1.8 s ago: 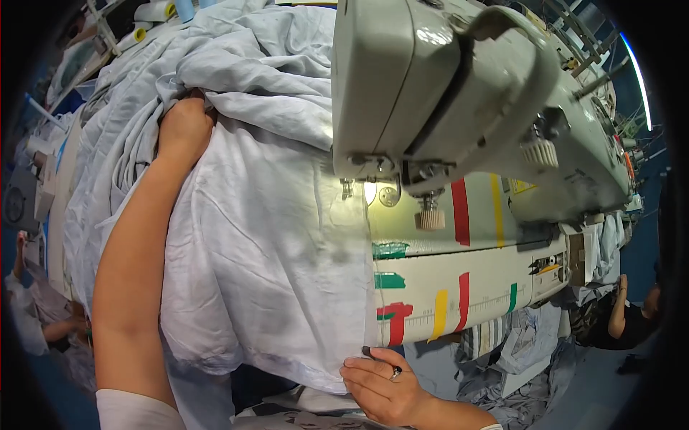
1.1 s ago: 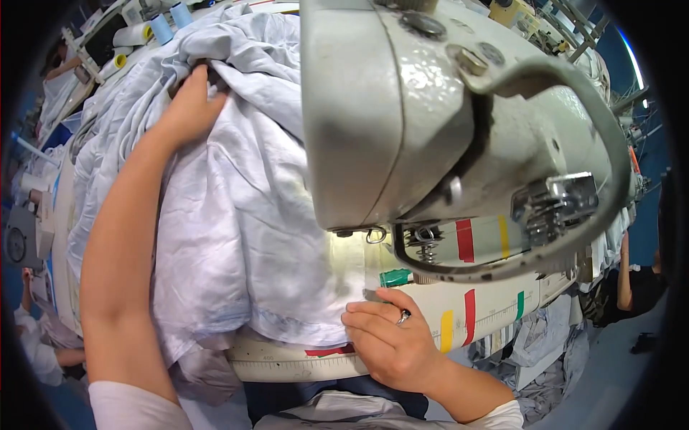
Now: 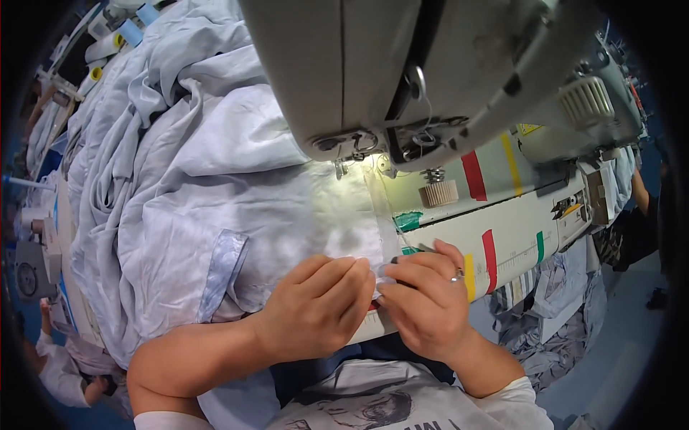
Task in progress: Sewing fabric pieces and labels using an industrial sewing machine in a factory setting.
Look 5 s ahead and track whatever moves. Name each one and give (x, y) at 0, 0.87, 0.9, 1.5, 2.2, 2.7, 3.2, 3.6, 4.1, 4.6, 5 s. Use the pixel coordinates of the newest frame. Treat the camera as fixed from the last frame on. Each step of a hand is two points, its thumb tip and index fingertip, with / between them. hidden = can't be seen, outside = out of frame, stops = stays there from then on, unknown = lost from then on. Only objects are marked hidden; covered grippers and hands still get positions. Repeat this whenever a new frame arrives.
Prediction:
large pale blue-grey fabric with satin trim: (242, 188) (210, 195) (207, 196) (219, 193) (210, 201) (216, 209) (215, 207) (217, 208) (224, 211) (236, 209) (227, 201)
small black thread snips: (411, 254) hidden hidden hidden hidden hidden hidden hidden hidden (413, 227) (406, 273)
left hand: (351, 304)/(368, 278) (357, 307)/(365, 280) (357, 306)/(366, 281) (362, 304)/(373, 278) (371, 303)/(379, 280) (364, 305)/(372, 282) (361, 323)/(375, 304) (362, 319)/(376, 307) (360, 321)/(373, 308) stops
right hand: (392, 298)/(389, 288) (413, 145)/(415, 131) (413, 148)/(415, 134) (402, 105)/(404, 97) (416, 122)/(413, 96) (417, 141)/(427, 130) (417, 137)/(422, 121) (415, 136)/(430, 126) (438, 136)/(443, 107) (435, 256)/(429, 241) (389, 324)/(386, 312)

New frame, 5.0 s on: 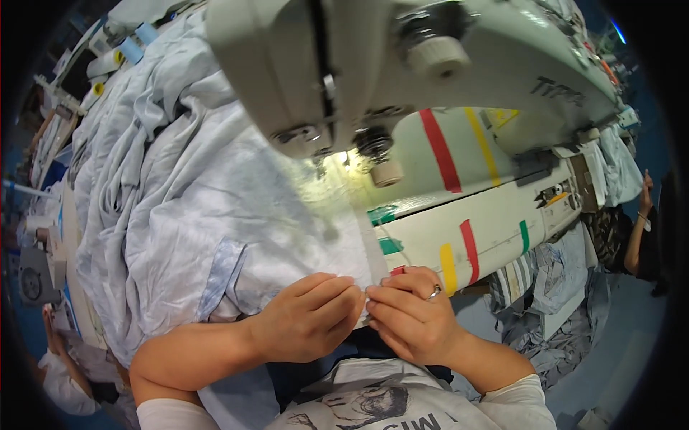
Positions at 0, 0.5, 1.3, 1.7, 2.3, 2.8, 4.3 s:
large pale blue-grey fabric with satin trim: (221, 199) (223, 218) (211, 216) (212, 215) (221, 220) (244, 207) (244, 207)
small black thread snips: (398, 275) (458, 400) (542, 194) stops
yellow pencil: (557, 199) (557, 199) (557, 199) (557, 199) (557, 199) (557, 199) (573, 207)
stack of white labels: hidden (612, 169) (588, 161) (590, 163) (533, 199) (463, 167) (457, 180)
left hand: (346, 318)/(358, 302) (334, 310)/(349, 298) (332, 310)/(351, 295) (331, 307)/(350, 296) (347, 319)/(357, 296) (432, 199)/(445, 179) (425, 202)/(447, 180)
right hand: (378, 320)/(373, 306) outside/(453, 424) (589, 177)/(592, 174) (589, 176)/(592, 178) (534, 195)/(534, 199) (458, 178)/(466, 165) (555, 201)/(562, 205)

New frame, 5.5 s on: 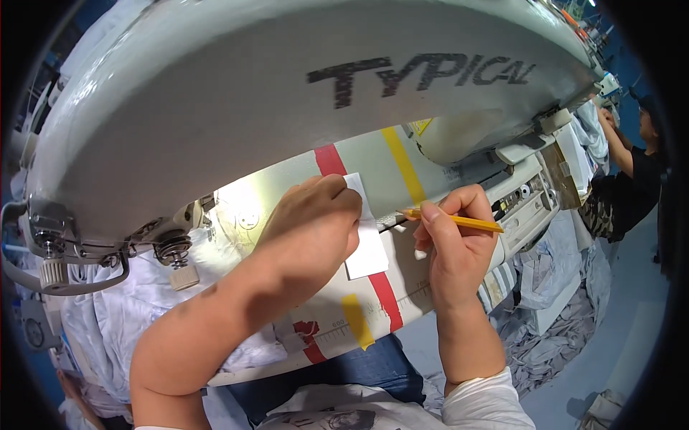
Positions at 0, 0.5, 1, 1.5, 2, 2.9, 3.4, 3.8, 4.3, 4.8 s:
yellow pencil: (454, 220) (436, 226) (416, 230) (433, 225) (416, 230) (411, 232) (449, 227) (410, 233) (439, 231) (414, 233)
left hand: (349, 225)/(350, 215) (348, 181)/(350, 168) (348, 226)/(354, 213) (349, 186)/(356, 169) (351, 222)/(353, 213) (346, 223)/(355, 211) (356, 185)/(359, 174) (348, 219)/(354, 212) (353, 208)/(354, 197) (348, 228)/(356, 222)
right hand: (429, 204)/(444, 215) (401, 218)/(420, 229) (387, 222)/(407, 232) (406, 214)/(423, 225) (388, 224)/(408, 235) (382, 223)/(404, 235) (422, 210)/(435, 223) (383, 225)/(402, 236) (412, 217)/(427, 229) (385, 227)/(405, 238)

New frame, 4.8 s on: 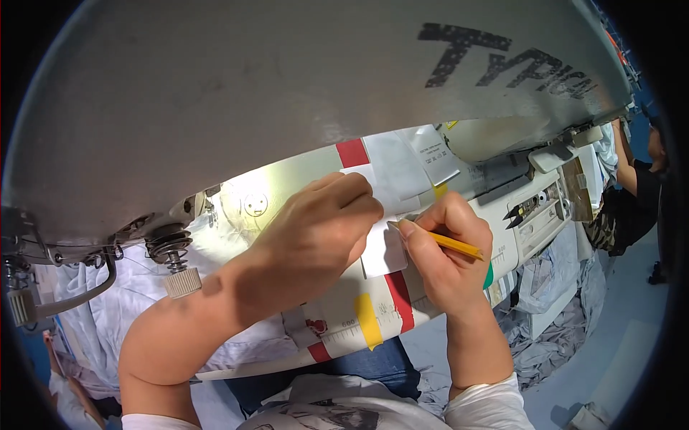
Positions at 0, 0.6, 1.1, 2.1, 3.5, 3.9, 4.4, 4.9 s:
yellow pencil: (441, 240) (461, 238) (454, 236) (466, 244) (447, 244) (425, 250) (458, 245) (426, 250)
stack of white labels: (382, 229) (384, 238) (383, 239) (372, 241) (369, 238) (364, 228) (376, 238) (364, 228)
white satin care label: hidden hidden hidden hidden hidden hidden (372, 223) (380, 171)
left hand: (365, 226)/(375, 220) (371, 222)/(371, 215) (370, 208)/(385, 198) (362, 210)/(369, 199) (360, 181)/(367, 173) (347, 228)/(358, 217) (355, 212)/(365, 203) (345, 232)/(357, 223)
right hand: (405, 227)/(425, 240) (431, 222)/(446, 235) (421, 222)/(437, 234) (432, 222)/(446, 235) (411, 230)/(429, 240) (386, 234)/(406, 244) (424, 227)/(439, 239) (388, 236)/(410, 244)

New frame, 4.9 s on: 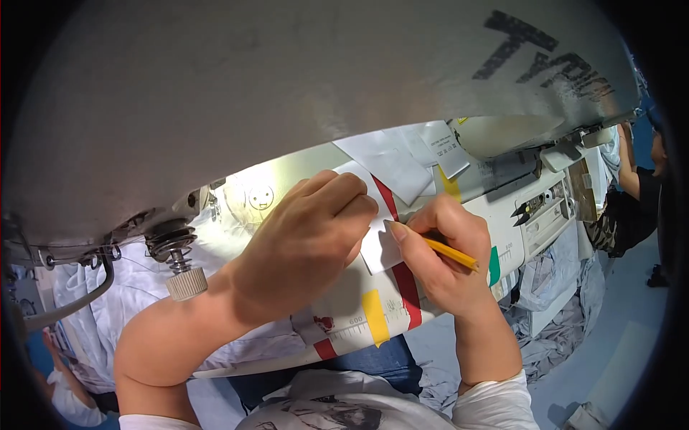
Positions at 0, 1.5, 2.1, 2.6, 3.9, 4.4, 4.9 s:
yellow pencil: (438, 246) (463, 237) (486, 239) (502, 290) (593, 166) hidden hidden
stack of white labels: (376, 224) (342, 225) (345, 249) (444, 255) (359, 164) (335, 171) hidden
left hand: (357, 227)/(369, 218) (329, 223)/(333, 215) (374, 181)/(363, 155) (412, 313)/(435, 294) (328, 186)/(344, 162) (325, 184)/(340, 171) (391, 136)/(402, 110)
right hand: (401, 232)/(422, 240) (427, 222)/(445, 232) (444, 209)/(461, 224) (464, 276)/(480, 273) (598, 172)/(600, 178) (582, 192)/(586, 189) (451, 190)/(463, 166)

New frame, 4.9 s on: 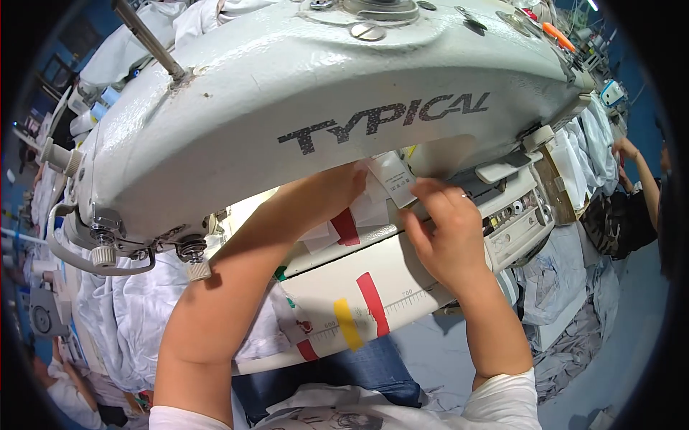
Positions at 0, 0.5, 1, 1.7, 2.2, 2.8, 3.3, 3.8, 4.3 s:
white satin care label: (394, 177) (404, 174) (400, 171) (395, 167) (407, 184) (411, 215) (398, 216) stops
white satin care label: hidden hidden (314, 223) (307, 222) (304, 220) (292, 222) (295, 213) stops
left hand: (357, 175)/(365, 152) (372, 159)/(381, 148) (289, 216)/(296, 212) (289, 223)/(292, 213) (278, 218)/(291, 211) (327, 411)/(332, 407) (288, 244)/(286, 223) (287, 243)/(292, 227) (292, 247)/(291, 239)
right hand: (410, 215)/(415, 193) (417, 216)/(427, 197) (415, 227)/(412, 213) (406, 195)/(405, 197) (437, 203)/(435, 202) (445, 249)/(440, 249) (430, 252)/(429, 250) stops

